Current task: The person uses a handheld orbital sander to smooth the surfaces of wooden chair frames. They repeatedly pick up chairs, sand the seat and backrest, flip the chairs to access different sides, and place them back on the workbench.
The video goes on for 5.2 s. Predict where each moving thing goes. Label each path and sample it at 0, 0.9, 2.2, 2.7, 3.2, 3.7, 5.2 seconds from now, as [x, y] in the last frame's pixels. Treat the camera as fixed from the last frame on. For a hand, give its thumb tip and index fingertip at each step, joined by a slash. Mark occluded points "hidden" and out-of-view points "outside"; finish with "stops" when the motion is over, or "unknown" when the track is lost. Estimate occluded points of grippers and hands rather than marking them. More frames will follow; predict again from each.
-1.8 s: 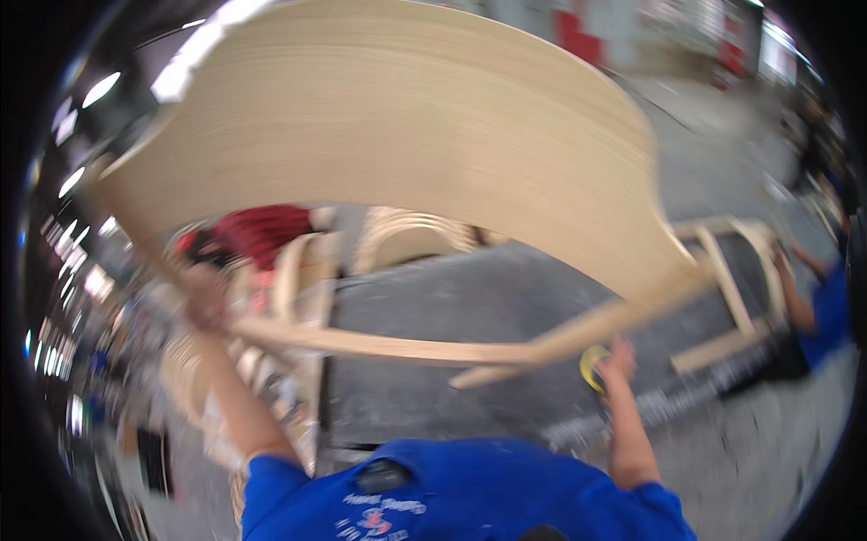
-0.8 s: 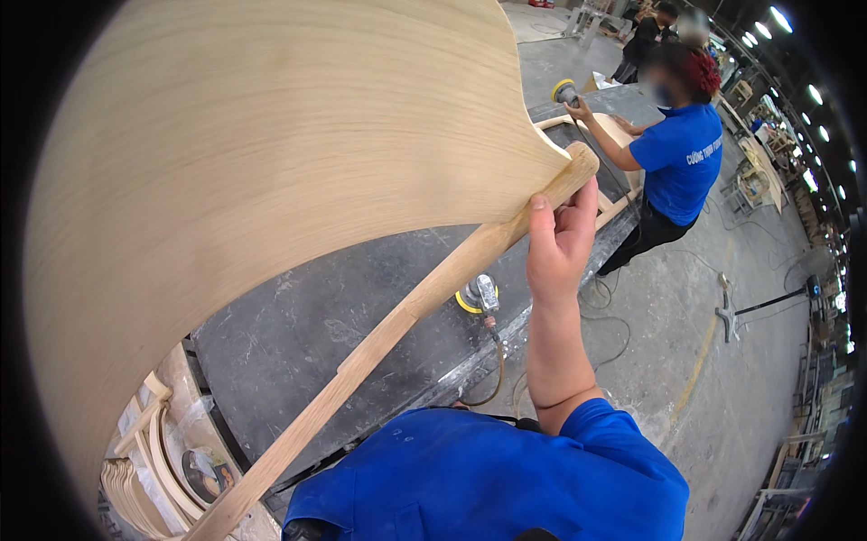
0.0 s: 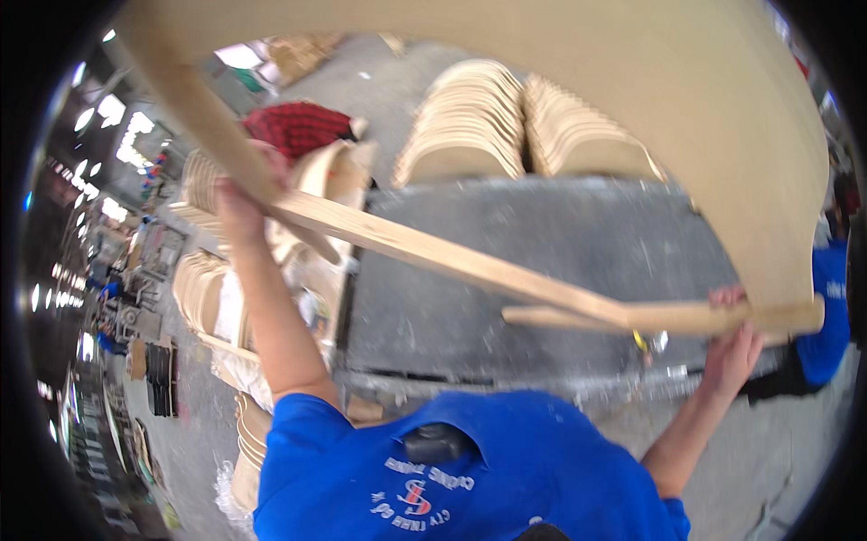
wooden chair back frame: [447, 257] [459, 232] [558, 210] [553, 227] stops
orbital sander with yellow pad: [650, 341] [660, 327] [762, 227] [773, 38] [772, 50] [775, 85] hidden
left hand: [209, 188]/[259, 148] [253, 151]/[291, 150] [468, 14]/[442, 8] [497, 23]/[467, 12] [501, 28]/[476, 9] [490, 30]/[466, 11] [505, 38]/[483, 16]
right hand: [745, 317]/[746, 288] [639, 336]/[667, 309] [693, 204]/[746, 156] unknown

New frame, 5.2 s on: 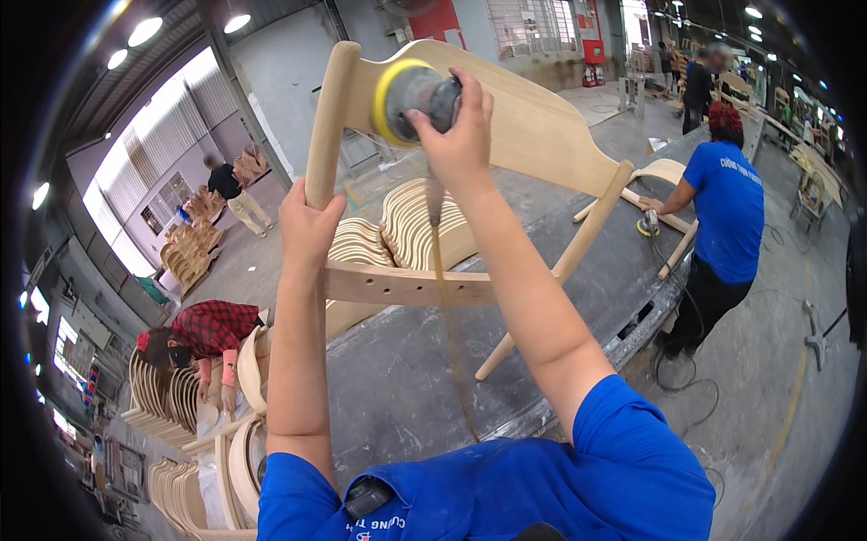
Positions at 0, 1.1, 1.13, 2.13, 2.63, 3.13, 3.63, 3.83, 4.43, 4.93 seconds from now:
wooden chair back frame: [409, 287] [421, 290] [420, 292] [413, 276] [408, 270] [432, 251] [474, 244] [500, 208] [533, 239] [543, 252]
orbital sander with yellow pad: [416, 103] [490, 132] [494, 134] [573, 212] [584, 340] [564, 334] [558, 317] stops
left hand: [337, 196]/[324, 188] [330, 202]/[318, 196] [328, 203]/[316, 197] [319, 201]/[302, 204] [319, 207]/[301, 205] [350, 189]/[336, 182] [463, 125]/[448, 120] [496, 125]/[450, 111] [357, 209]/[357, 201] [431, 256]/[438, 270]
right hand: [416, 118]/[458, 71] [484, 142]/[513, 105] [491, 145]/[520, 110] [582, 228]/[594, 187] [584, 343]/[588, 317] [556, 335]/[562, 308] [465, 298]/[474, 258] [537, 290]/[540, 253] [636, 253]/[641, 254] [654, 262]/[656, 259]

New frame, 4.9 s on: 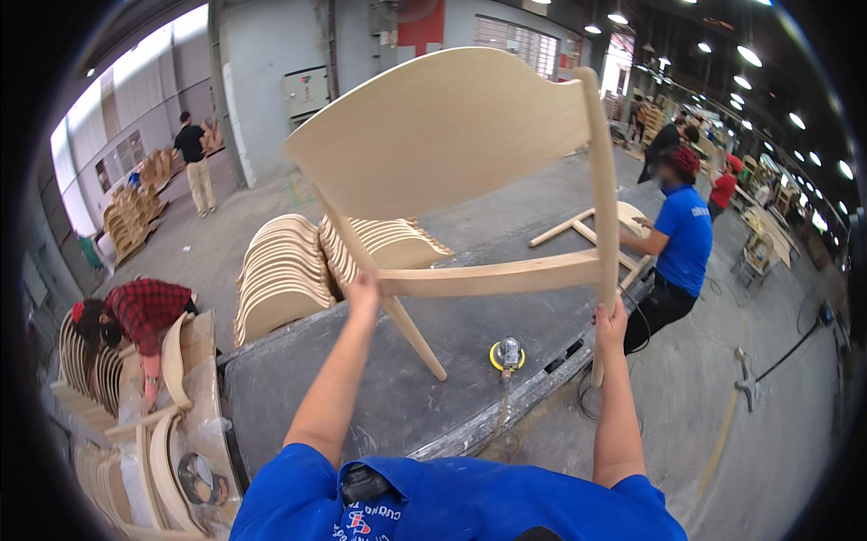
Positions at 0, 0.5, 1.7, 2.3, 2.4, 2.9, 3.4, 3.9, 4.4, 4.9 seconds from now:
wooden chair back frame: [488, 279] [512, 299] [321, 354] [313, 343] [330, 342] [372, 366] [380, 385] [372, 384] [371, 374] [374, 377]
orbital sander with yellow pad: [507, 354] [507, 354] [507, 354] [507, 354] [507, 354] [507, 354] [507, 354] [507, 354] [521, 332] [529, 324]
left hand: [372, 266]/[377, 281] [456, 285]/[467, 287] [278, 289]/[291, 292] [274, 312]/[292, 308] [303, 323]/[318, 323] [348, 336]/[353, 343] [357, 382]/[364, 389] [379, 402]/[359, 400] [428, 437]/[398, 439] [396, 481]/[384, 468]
right hand: [599, 301]/[600, 298] [618, 334]/[617, 324] [464, 429]/[456, 412] [455, 424]/[449, 410] [457, 412]/[451, 394] [497, 395]/[491, 392] [489, 406]/[483, 413] [483, 402]/[485, 408] [530, 338]/[539, 311] [545, 336]/[555, 310]

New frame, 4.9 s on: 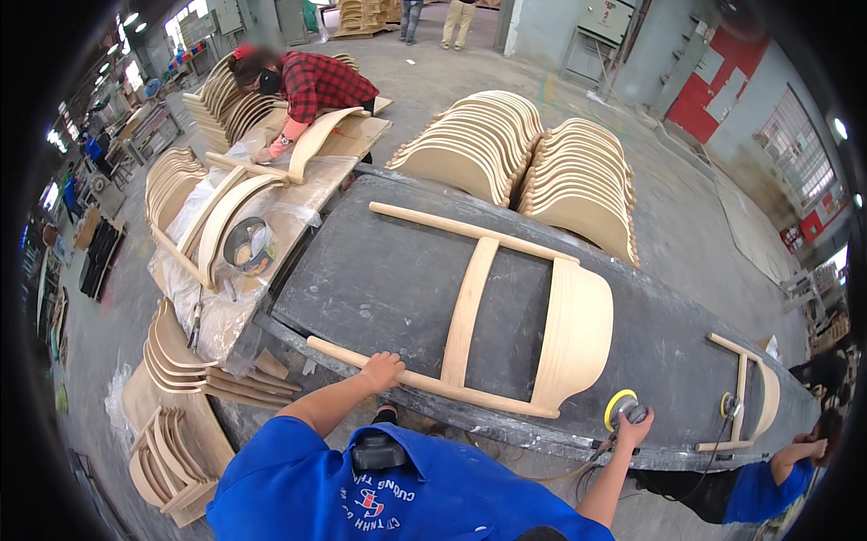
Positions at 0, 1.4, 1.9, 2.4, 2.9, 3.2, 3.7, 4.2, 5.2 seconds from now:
wooden chair back frame: [467, 308] [457, 289] stops
orbital sander with yellow pad: [626, 411] [470, 357] [468, 347] [491, 284] [485, 319] [498, 305] [508, 282] [491, 331] [499, 338]
left hand: [396, 387]/[399, 369] [393, 371]/[394, 355] [398, 374]/[397, 358] [401, 379]/[400, 363] [418, 384]/[416, 368] [421, 385]/[419, 369] [423, 387]/[422, 371] stops
right hand: [621, 415]/[650, 406] [480, 376]/[473, 346] [475, 366]/[473, 335] [499, 293]/[503, 267] [500, 336]/[486, 310] [509, 320]/[509, 290] [516, 284]/[511, 264] [504, 351]/[493, 321] [504, 356]/[504, 327]

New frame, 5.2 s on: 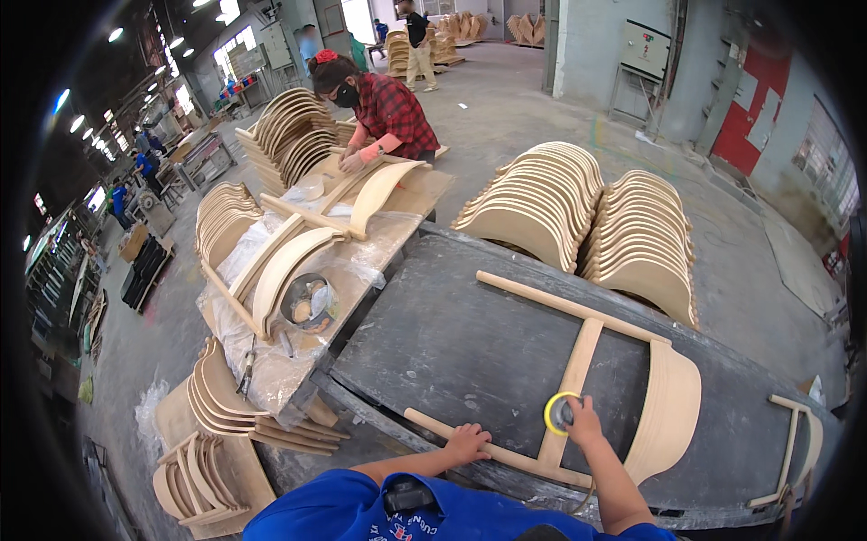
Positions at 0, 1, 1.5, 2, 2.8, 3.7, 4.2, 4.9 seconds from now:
orbital sander with yellow pad: [564, 413] [602, 501] [576, 492] [546, 517] outside [601, 450] [489, 395] [452, 378]
left hand: [488, 456]/[488, 440] [482, 445]/[483, 437] [544, 447]/[544, 459] unknown
right hand: [565, 427]/[568, 399] [600, 520]/[624, 491] [577, 505]/[592, 474] [552, 530]/[571, 499] outside [595, 434]/[620, 408] [494, 405]/[503, 372] [453, 393]/[464, 362]

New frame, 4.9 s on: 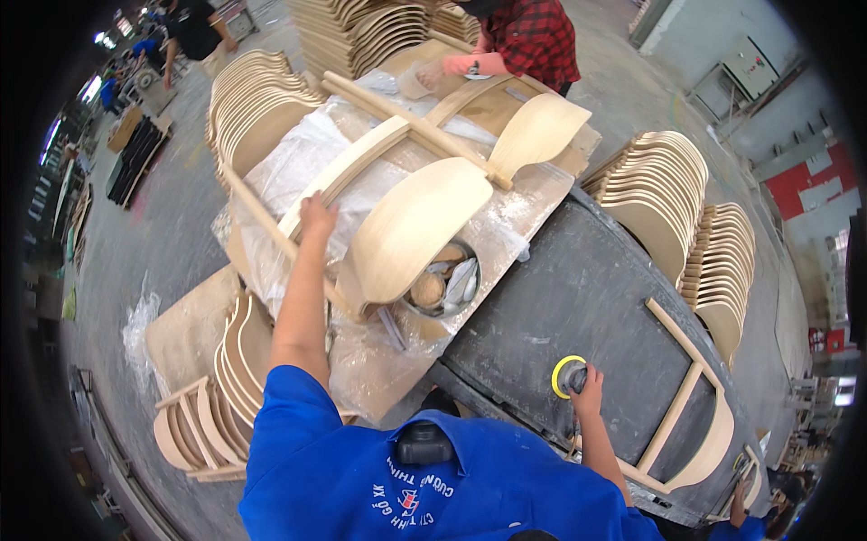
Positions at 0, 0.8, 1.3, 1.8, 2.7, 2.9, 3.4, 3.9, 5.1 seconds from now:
orbital sander with yellow pad: [572, 377] [570, 381] [570, 377] [615, 426] [592, 505] [582, 502] [539, 521] stops
wooden chair back frame: [344, 173] [343, 165] [351, 181] [468, 241] [586, 333] [587, 328] [583, 326] [582, 332] [580, 336]
left hand: [337, 206]/[317, 191] [313, 207]/[299, 195] [315, 239]/[302, 227] [422, 307]/[397, 277] [571, 352]/[541, 334] [568, 349]/[539, 329] [566, 344]/[538, 327] [559, 357]/[548, 317] [559, 360]/[548, 322]
right hand: [569, 392]/[588, 365] [568, 396]/[586, 372] [565, 392]/[583, 369] [606, 438]/[632, 421] [585, 513]/[609, 504] [576, 509]/[600, 501] [534, 527]/[554, 518] [534, 528]/[557, 521] [539, 529]/[562, 519]

